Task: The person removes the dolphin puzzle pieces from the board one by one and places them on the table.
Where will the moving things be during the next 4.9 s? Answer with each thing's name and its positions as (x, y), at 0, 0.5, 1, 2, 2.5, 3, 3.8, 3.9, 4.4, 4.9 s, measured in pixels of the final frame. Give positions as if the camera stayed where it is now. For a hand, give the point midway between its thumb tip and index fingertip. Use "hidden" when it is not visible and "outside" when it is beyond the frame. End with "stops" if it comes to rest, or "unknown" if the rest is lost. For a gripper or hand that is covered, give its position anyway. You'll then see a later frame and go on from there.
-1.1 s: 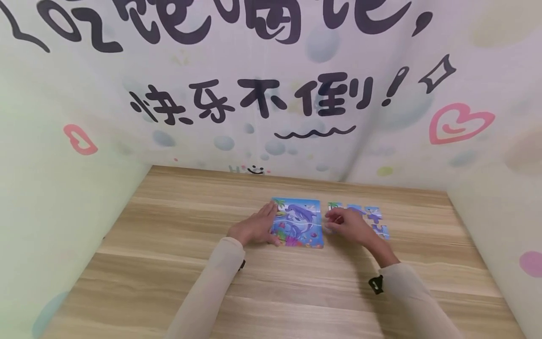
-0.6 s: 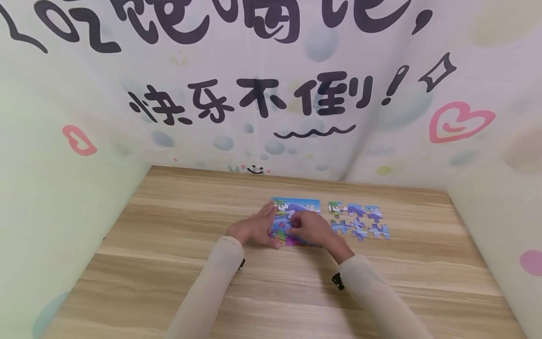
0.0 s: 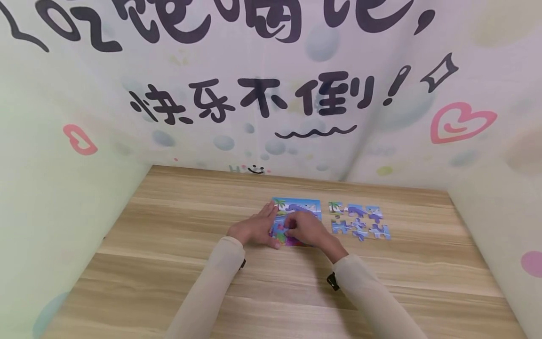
puzzle piece with green and orange coral: (280, 235) (293, 228) (324, 232) (340, 246) (342, 247) hidden hidden hidden hidden (342, 248)
puzzle piece with pink coral: (296, 240) (296, 240) (296, 240) (296, 240) (296, 240) (296, 240) (294, 240) (294, 240) (294, 236) (312, 232)
right hand: (284, 232) (300, 221) (329, 227) (345, 242) (342, 238) (305, 233) (294, 236) (294, 235) (297, 230) (319, 225)

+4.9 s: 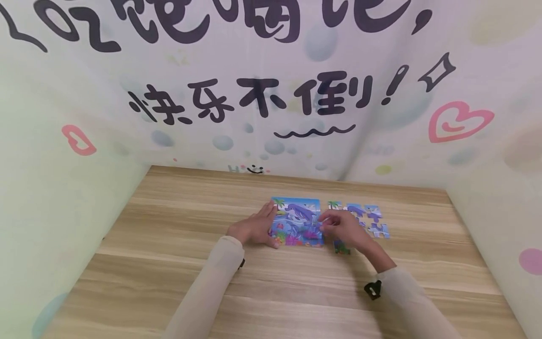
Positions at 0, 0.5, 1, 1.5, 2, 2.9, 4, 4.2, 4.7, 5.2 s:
puzzle piece with pink coral: (312, 232) (343, 236) (362, 246) stops
blue corner puzzle piece: (315, 242) (315, 242) (315, 242) (315, 242) (315, 242) (314, 237) (335, 232) (348, 235) (368, 241) (383, 246)
right hand: (318, 225) (350, 231) (367, 241) (366, 246) (363, 240) (308, 231) (337, 228) (351, 230) (368, 237) (383, 242)

